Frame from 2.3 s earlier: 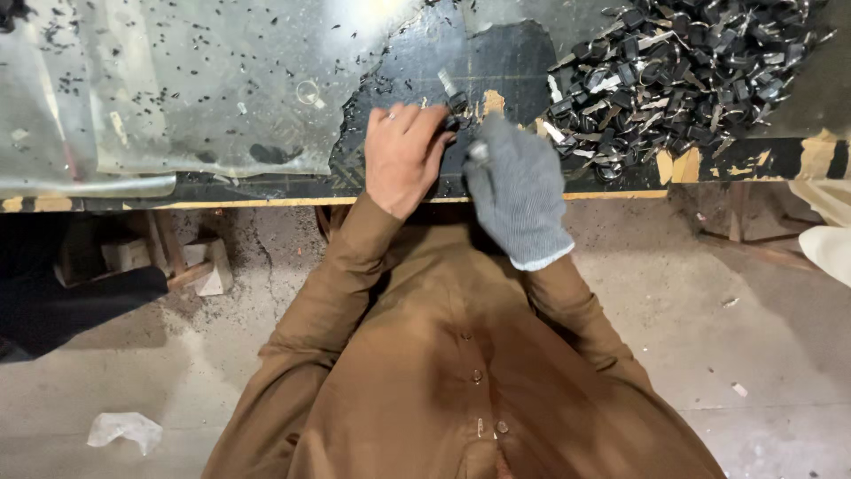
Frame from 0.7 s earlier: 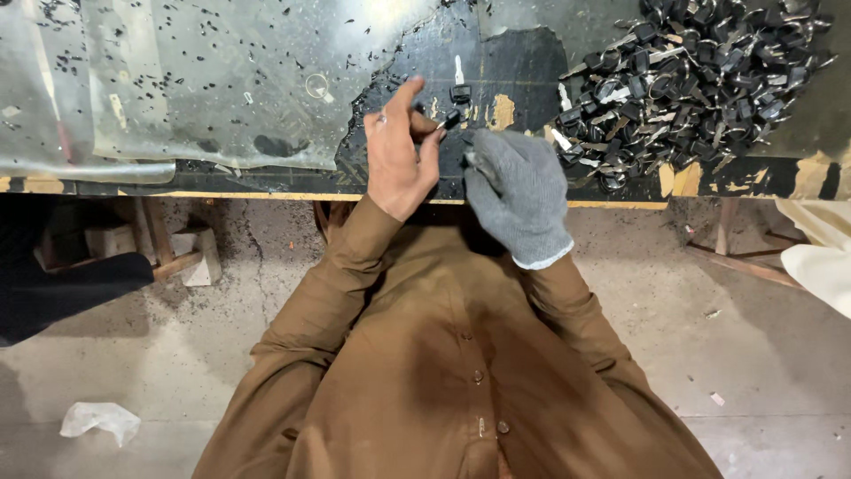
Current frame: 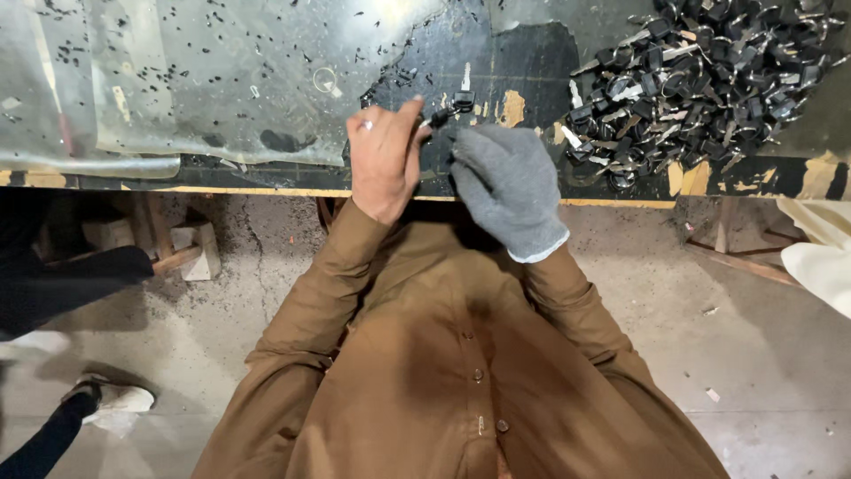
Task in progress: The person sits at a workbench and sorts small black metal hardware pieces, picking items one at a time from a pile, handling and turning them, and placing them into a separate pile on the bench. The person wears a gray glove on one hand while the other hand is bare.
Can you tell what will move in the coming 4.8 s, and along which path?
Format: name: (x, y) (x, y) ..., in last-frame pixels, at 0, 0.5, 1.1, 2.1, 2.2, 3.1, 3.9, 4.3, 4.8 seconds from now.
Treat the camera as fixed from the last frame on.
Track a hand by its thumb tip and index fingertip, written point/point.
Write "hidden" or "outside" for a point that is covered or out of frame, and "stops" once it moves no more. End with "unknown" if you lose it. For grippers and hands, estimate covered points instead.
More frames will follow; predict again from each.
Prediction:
small tape-wrapped trimming blade: (459, 154) (497, 190) (535, 225) (487, 150) (471, 141) (488, 151) (517, 137) (505, 140) (502, 134)
black-headed keys on a ring: hidden hidden hidden (457, 117) (458, 120) (442, 104) hidden hidden hidden
left hand: (420, 133)/(420, 101) (427, 168)/(415, 122) (552, 129)/(590, 53) (445, 148)/(455, 132) (441, 150)/(457, 134) (419, 134)/(441, 105) (484, 124)/(501, 105) (474, 135)/(483, 120) (473, 124)/(481, 113)
right hand: (456, 167)/(457, 134) (442, 154)/(441, 124) (500, 245)/(531, 184) (481, 160)/(491, 132) (474, 155)/(480, 124) (474, 157)/(491, 120) (489, 155)/(512, 106) (488, 147)/(499, 112) (489, 134)/(494, 116)

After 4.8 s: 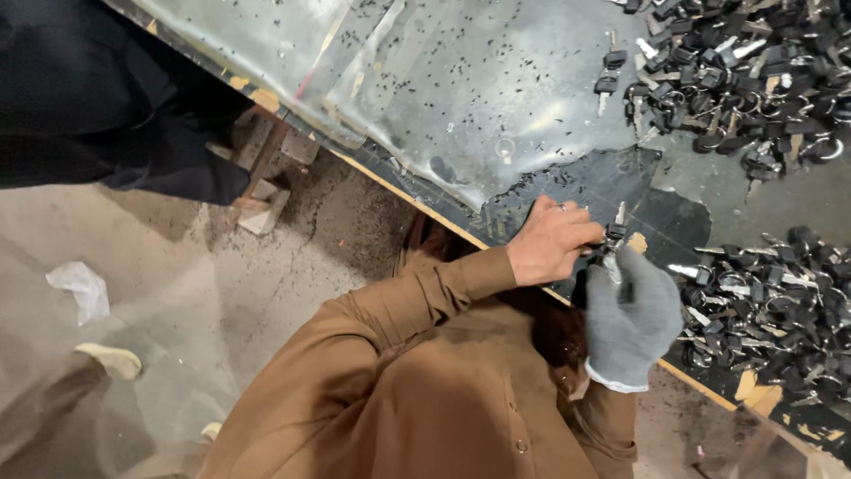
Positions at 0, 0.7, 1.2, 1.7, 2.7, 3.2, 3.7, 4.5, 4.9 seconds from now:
small tape-wrapped trimming blade: (613, 270) (591, 267) (573, 310) (552, 359) (627, 306) (598, 290) (605, 292) (590, 316) (638, 296)
black-headed keys on a ring: (610, 238) (607, 237) (584, 245) hidden hidden hidden hidden hidden hidden
black-headed keys on a ring: hidden hidden hidden hidden (615, 283) (599, 260) (595, 259) (561, 284) (593, 260)
left hand: (583, 248)/(596, 244) (571, 257)/(596, 226) (544, 253)/(568, 224) (601, 213)/(649, 186) (576, 282)/(608, 277) (566, 267)/(583, 264) (570, 265)/(583, 258) (561, 303)/(576, 282) (552, 278)/(582, 271)
right hand: (601, 264)/(614, 253) (589, 271)/(603, 250) (567, 283)/(585, 260) (521, 380)/(560, 317) (604, 300)/(640, 288) (582, 287)/(603, 277) (590, 290)/(612, 270) (565, 309)/(606, 280) (603, 284)/(662, 266)

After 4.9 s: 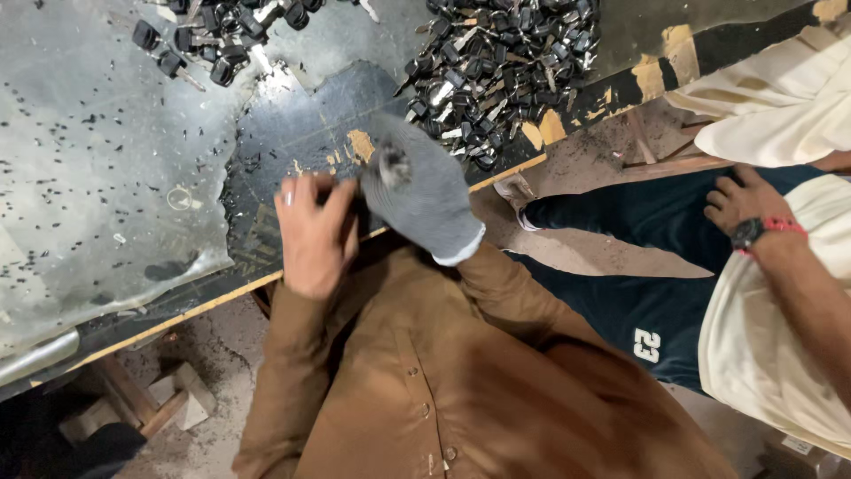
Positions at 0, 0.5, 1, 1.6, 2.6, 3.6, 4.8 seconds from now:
small tape-wrapped trimming blade: (394, 166) (355, 200) (362, 198) hidden hidden (427, 184) hidden
black-headed keys on a ring: (348, 176) (338, 173) (340, 182) (339, 161) (329, 172) hidden hidden
black-headed keys on a ring: hidden hidden hidden hidden hidden (358, 123) (354, 174)
left hand: (345, 220)/(350, 193) (335, 207)/(334, 193) (333, 205)/(327, 188) (328, 195)/(321, 177) (333, 209)/(309, 185) (350, 134)/(362, 92) (348, 196)/(349, 182)
right hand: (368, 186)/(376, 130) (361, 205)/(349, 177) (353, 204)/(343, 177) (348, 194)/(341, 180) (340, 214)/(326, 190) (399, 214)/(416, 151) (364, 191)/(356, 169)

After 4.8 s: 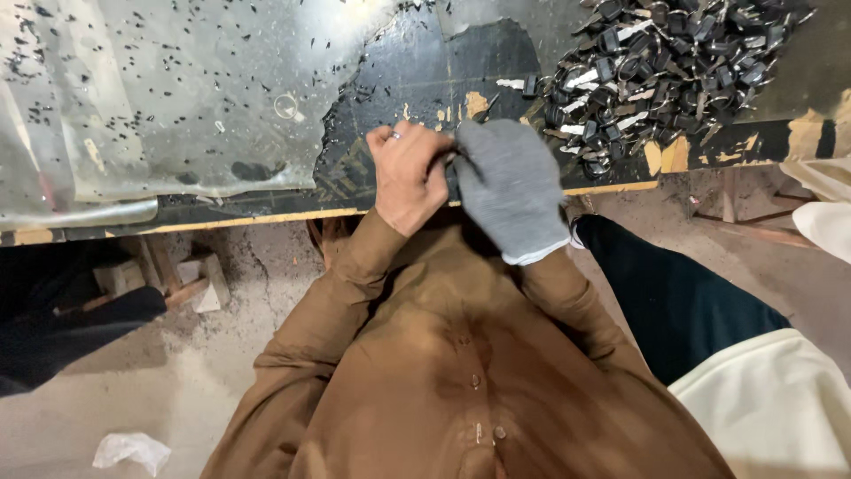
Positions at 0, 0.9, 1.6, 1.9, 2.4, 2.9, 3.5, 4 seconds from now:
small tape-wrapped trimming blade: hidden (510, 190) (470, 176) (457, 151) (461, 152) (460, 159) hidden hidden
black-headed keys on a ring: (456, 137) (452, 182) (441, 115) (438, 126) (441, 120) (435, 100) (437, 108) (423, 125)
left hand: (440, 157)/(449, 144) (468, 205)/(471, 181) (433, 147)/(442, 115) (420, 158)/(431, 140) (428, 147)/(434, 136) (417, 133)/(407, 89) (425, 164)/(410, 119) (404, 161)/(393, 128)
right hand: (464, 159)/(466, 134) (476, 199)/(508, 139) (468, 174)/(480, 143) (455, 160)/(458, 130) (455, 158)/(457, 136) (456, 164)/(457, 128) (436, 151)/(434, 119) (431, 180)/(426, 144)

